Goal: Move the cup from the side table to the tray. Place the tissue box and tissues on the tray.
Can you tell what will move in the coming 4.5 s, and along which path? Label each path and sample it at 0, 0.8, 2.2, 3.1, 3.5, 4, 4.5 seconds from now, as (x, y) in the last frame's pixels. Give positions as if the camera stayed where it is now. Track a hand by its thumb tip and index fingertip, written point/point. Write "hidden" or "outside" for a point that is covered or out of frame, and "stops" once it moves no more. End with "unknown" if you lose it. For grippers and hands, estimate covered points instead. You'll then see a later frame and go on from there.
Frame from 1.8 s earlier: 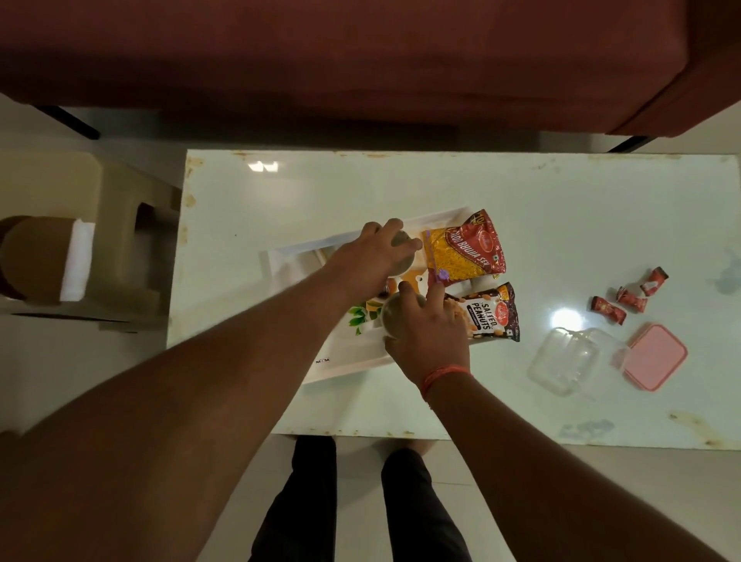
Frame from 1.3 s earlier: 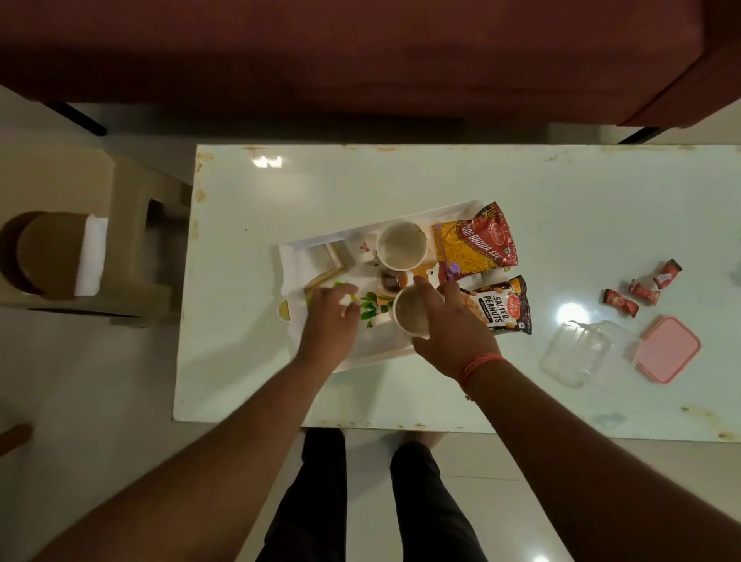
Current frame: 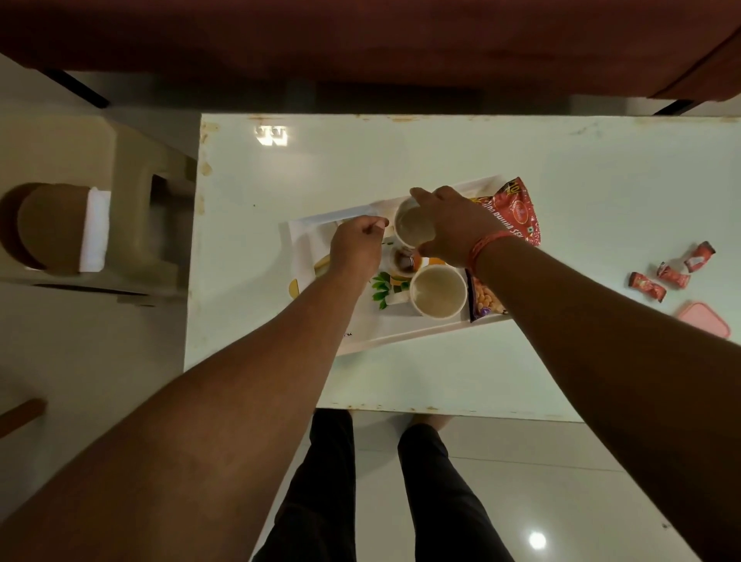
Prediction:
brown wooden tissue holder: (46, 227) (46, 227) outside (283, 265) (334, 274) (335, 278) (336, 267)
left hand: (378, 221)/(386, 220) (374, 217)/(379, 215) outside/(15, 214) (251, 266)/(278, 254) (310, 272)/(336, 266) (293, 273)/(309, 262) (157, 256)/(174, 246)
right hand: (420, 252)/(414, 187) (415, 247)/(415, 179) (7, 248)/(27, 233) (274, 300)/(261, 272) (330, 317)/(321, 286) (326, 312)/(329, 279) (210, 264)/(226, 222)

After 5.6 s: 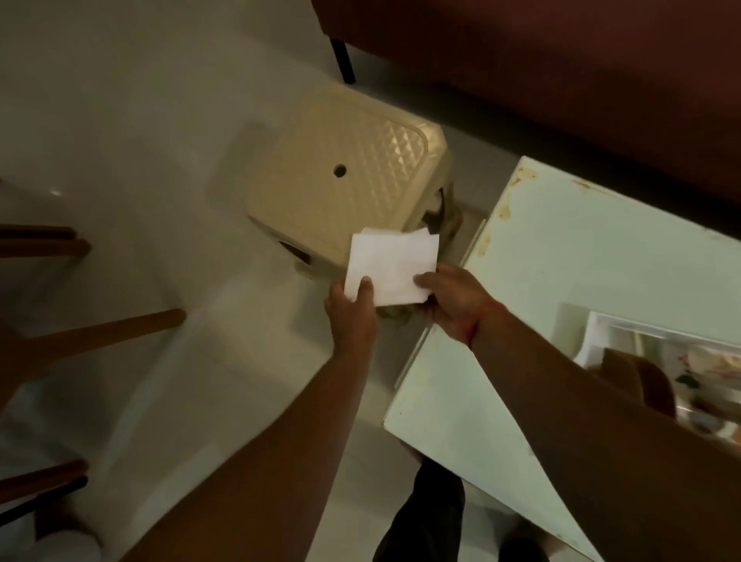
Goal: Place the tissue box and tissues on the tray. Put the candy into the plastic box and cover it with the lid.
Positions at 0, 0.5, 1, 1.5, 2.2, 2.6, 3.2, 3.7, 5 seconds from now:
brown wooden tissue holder: (637, 381) (637, 381) (637, 381) (637, 381) (637, 381) (637, 381) (637, 381) (637, 381) (644, 418)
stack of white tissues: (391, 267) (556, 417) (676, 418) (668, 416) (651, 432) (657, 431) (632, 420) (654, 407) (655, 417)
white patterned serving tray: (689, 382) (689, 382) (689, 382) (689, 382) (689, 382) (689, 382) (689, 382) (689, 382) (695, 420)
left hand: (369, 278)/(354, 275) (514, 395)/(516, 390) (671, 441)/(687, 438) (662, 414)/(664, 419) (679, 391)/(644, 363) (689, 376)/(693, 362) (661, 365)/(659, 350) (662, 351)/(617, 325) (609, 361)/(590, 380)
right hand: (415, 283)/(408, 268) (602, 427)/(589, 400) (681, 474)/(671, 440) (671, 486)/(655, 437) (664, 472)/(642, 470) (640, 475)/(636, 464) (626, 464)/(626, 458) (685, 503)/(684, 498) outside

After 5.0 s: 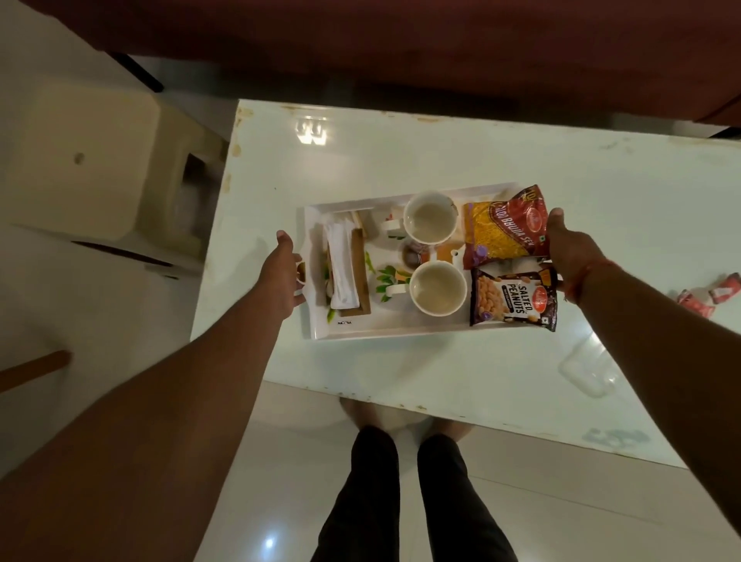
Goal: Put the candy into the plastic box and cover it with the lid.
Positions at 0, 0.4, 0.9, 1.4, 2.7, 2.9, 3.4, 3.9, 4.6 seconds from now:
white mug with red floral pattern: (430, 218) (459, 203) (471, 200) stops
white mug with red floral pattern: (438, 289) (453, 273) (461, 269) stops
brown wooden tissue holder: (357, 271) (374, 242) (383, 237) stops
stack of white tissues: (342, 263) (361, 233) (372, 226) stops
white patterned serving tray: (417, 263) (436, 248) (444, 243) (444, 243) (451, 242) stops
red wrapped candy: (663, 311) (663, 311) (663, 311) (663, 311) (704, 321) (718, 318) (739, 374) outside outside
red wrapped candy: (695, 304) (695, 304) (695, 304) (695, 304) (717, 311) (732, 310) (724, 385) (731, 407) (731, 407)
red wrapped candy: (725, 289) (725, 289) (725, 289) (725, 289) (725, 289) (725, 289) (725, 289) (724, 288) (707, 349)
left hand: (286, 231)/(309, 256) (307, 193)/(328, 219) (319, 184)/(336, 212) (354, 186)/(336, 182) (648, 304)/(654, 295) (651, 298)/(651, 290) (651, 371)/(626, 352) (637, 372)/(627, 353) (629, 396)/(637, 383)
right hand: (554, 205)/(525, 243) (583, 210)/(545, 248) (593, 214)/(554, 250) (596, 218)/(597, 248) (721, 324)/(712, 311) (720, 323)/(716, 316) (666, 380)/(671, 380) (740, 302)/outside (716, 352)/(712, 337)

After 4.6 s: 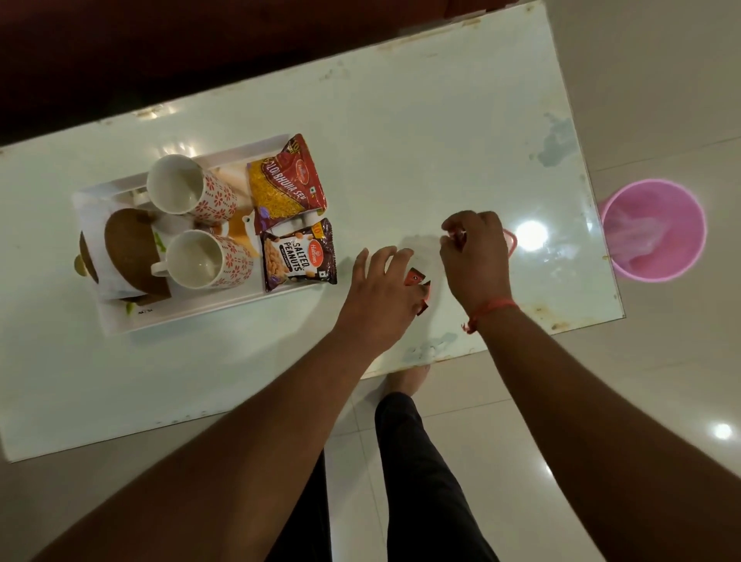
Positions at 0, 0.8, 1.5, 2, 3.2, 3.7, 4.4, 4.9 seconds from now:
red wrapped candy: (459, 238) (414, 266) (414, 266) (414, 266) hidden hidden hidden hidden
pink plastic lid: (506, 242) (481, 251) (471, 248) (483, 245) (417, 275) (413, 277) (416, 276) (419, 281)
left hand: (410, 309)/(413, 295) (367, 268)/(384, 253) (377, 267)/(385, 252) (396, 257)/(408, 244) (385, 251)/(398, 232) (390, 252)/(398, 243) (399, 258)/(391, 264) (399, 284)/(392, 283)
right hand: (454, 239)/(447, 227) (472, 268)/(488, 246) (502, 254)/(500, 256) (513, 242)/(511, 244) (444, 271)/(447, 270) (439, 277)/(445, 275) (439, 266)/(444, 275) (433, 286)/(440, 293)

